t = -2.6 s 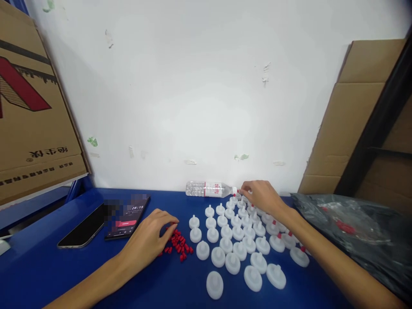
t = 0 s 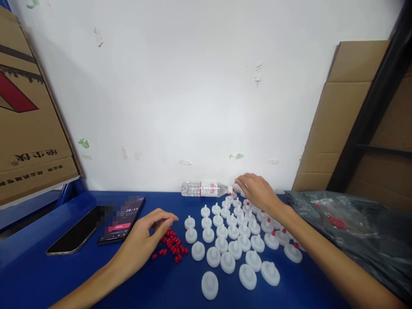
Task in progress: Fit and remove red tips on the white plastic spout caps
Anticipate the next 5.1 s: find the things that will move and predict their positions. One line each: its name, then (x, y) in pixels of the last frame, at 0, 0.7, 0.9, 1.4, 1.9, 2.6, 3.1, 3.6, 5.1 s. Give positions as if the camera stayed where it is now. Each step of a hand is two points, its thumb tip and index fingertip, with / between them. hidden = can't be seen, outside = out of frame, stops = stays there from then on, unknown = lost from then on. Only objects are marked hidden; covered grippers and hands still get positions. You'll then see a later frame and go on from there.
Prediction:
white plastic spout cap: hidden hidden hidden hidden (241, 203) (238, 193) (225, 183) (178, 228) (209, 200)
small red tip: hidden hidden hidden hidden hidden (234, 190) (217, 179) (171, 229) hidden
left hand: (173, 218)/(178, 222) (172, 220)/(176, 220) (173, 222)/(176, 223) (173, 222)/(176, 225) (173, 223)/(176, 226) (173, 225)/(174, 230) (172, 220)/(175, 224) (173, 231)/(171, 242) (169, 220)/(172, 222)

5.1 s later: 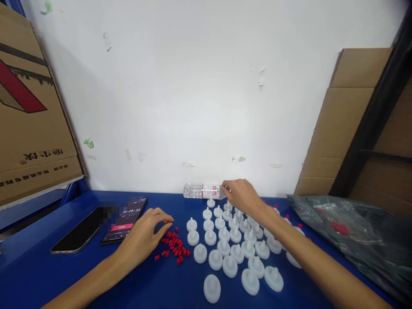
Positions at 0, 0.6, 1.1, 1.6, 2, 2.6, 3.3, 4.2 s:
white plastic spout cap: hidden hidden (235, 186) (178, 239) (201, 214) (229, 184) (238, 197) hidden
left hand: (172, 222)/(174, 224) (171, 221)/(176, 223) (173, 221)/(176, 226) (178, 243)/(178, 248) (175, 239)/(177, 256) (167, 216)/(155, 242) (180, 225)/(184, 223) (178, 230)/(180, 230)
right hand: (222, 196)/(223, 189) (230, 204)/(228, 198) (224, 189)/(228, 187) (188, 252)/(181, 239) (184, 245)/(178, 242) (222, 182)/(222, 184) (234, 199)/(233, 194) (240, 170)/(242, 177)

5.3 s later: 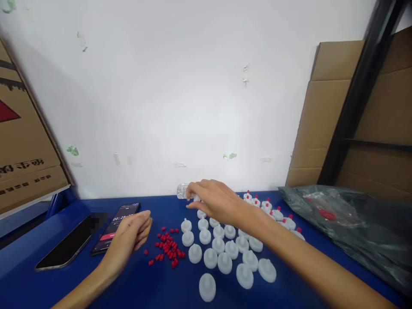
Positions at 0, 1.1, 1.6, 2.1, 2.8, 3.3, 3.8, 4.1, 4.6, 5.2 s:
white plastic spout cap: (196, 198) (193, 209) stops
white plastic spout cap: hidden hidden hidden (256, 201) (197, 295) (256, 193) (256, 205) hidden hidden hidden
white plastic spout cap: hidden hidden hidden hidden hidden hidden hidden hidden (248, 203) (220, 263)
small red tip: hidden hidden hidden hidden hidden hidden hidden hidden (247, 196) (205, 257)
left hand: (155, 211)/(140, 233) (169, 230)/(174, 227) (170, 231)/(174, 229) (166, 224)/(171, 227) (187, 299)/outside (164, 224)/(158, 242) (171, 229)/(174, 232) (169, 229)/(173, 228) (169, 227)/(172, 232) (179, 272)/(186, 274)
right hand: (191, 204)/(190, 202) (251, 186)/(245, 191) unknown

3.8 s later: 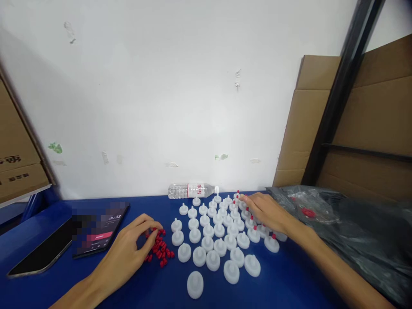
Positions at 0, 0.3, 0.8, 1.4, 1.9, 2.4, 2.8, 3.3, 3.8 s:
white plastic spout cap: hidden hidden (236, 202) (206, 260) (189, 282) (181, 276) (187, 286) (231, 205) (235, 207)
small red tip: hidden hidden (236, 196) (192, 255) (177, 282) (168, 277) hidden hidden hidden
left hand: (159, 229)/(163, 232) (158, 230)/(162, 229) (158, 228)/(161, 233) (166, 271)/(173, 273) (174, 280)/(181, 283) (162, 281)/(169, 281) (169, 287)/(173, 299) (155, 232)/(148, 251) (159, 233)/(155, 246)
right hand: (243, 197)/(252, 214) (242, 198)/(243, 210) (238, 202)/(233, 206) (191, 285)/(191, 270) outside/(179, 289) outside/(171, 290) (177, 301)/(173, 302) (228, 206)/(221, 203) (235, 202)/(237, 216)

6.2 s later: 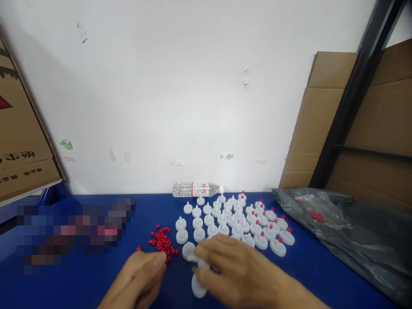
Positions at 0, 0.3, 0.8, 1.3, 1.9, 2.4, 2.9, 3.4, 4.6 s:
white plastic spout cap: (202, 264) (249, 196) (251, 201) hidden hidden hidden hidden hidden hidden
white plastic spout cap: hidden hidden hidden hidden (257, 194) (190, 298) (191, 279) (267, 195) hidden
small red tip: hidden hidden hidden hidden (246, 190) (175, 291) hidden hidden hidden
right hand: (202, 264)/(203, 274) (244, 195)/(243, 193) (251, 196)/(251, 206) (256, 194)/(261, 209) (249, 192)/(248, 192) (187, 291)/(187, 302) (196, 276)/(194, 283) (261, 188)/(263, 200) (243, 192)/(244, 193)

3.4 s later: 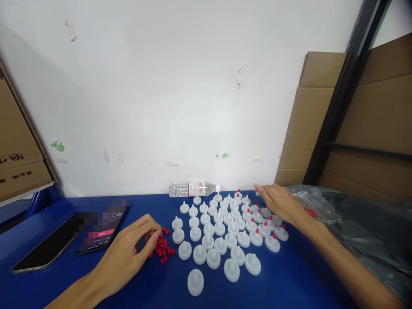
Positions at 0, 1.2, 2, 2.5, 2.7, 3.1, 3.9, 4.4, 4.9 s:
white plastic spout cap: hidden (246, 191) (180, 283) (241, 196) (241, 198) hidden hidden hidden hidden
white plastic spout cap: hidden hidden hidden hidden hidden (238, 197) (215, 230) (186, 271) (184, 281)
small red tip: hidden hidden hidden hidden hidden (239, 191) (208, 225) (170, 267) hidden
left hand: (163, 230)/(159, 243) (161, 237)/(172, 235) (170, 281)/(170, 292) (155, 223)/(144, 244) (158, 224)/(153, 241) (161, 227)/(167, 229) (164, 234)/(169, 233) (166, 264)/(176, 255) (164, 280)/(170, 277)
right hand: (256, 187)/(259, 198) (238, 191)/(240, 192) (175, 285)/(187, 298) (238, 193)/(235, 194) (242, 193)/(243, 206) (240, 200)/(234, 200) (234, 185)/(234, 192) (180, 269)/(179, 278) (178, 272)/(173, 292)

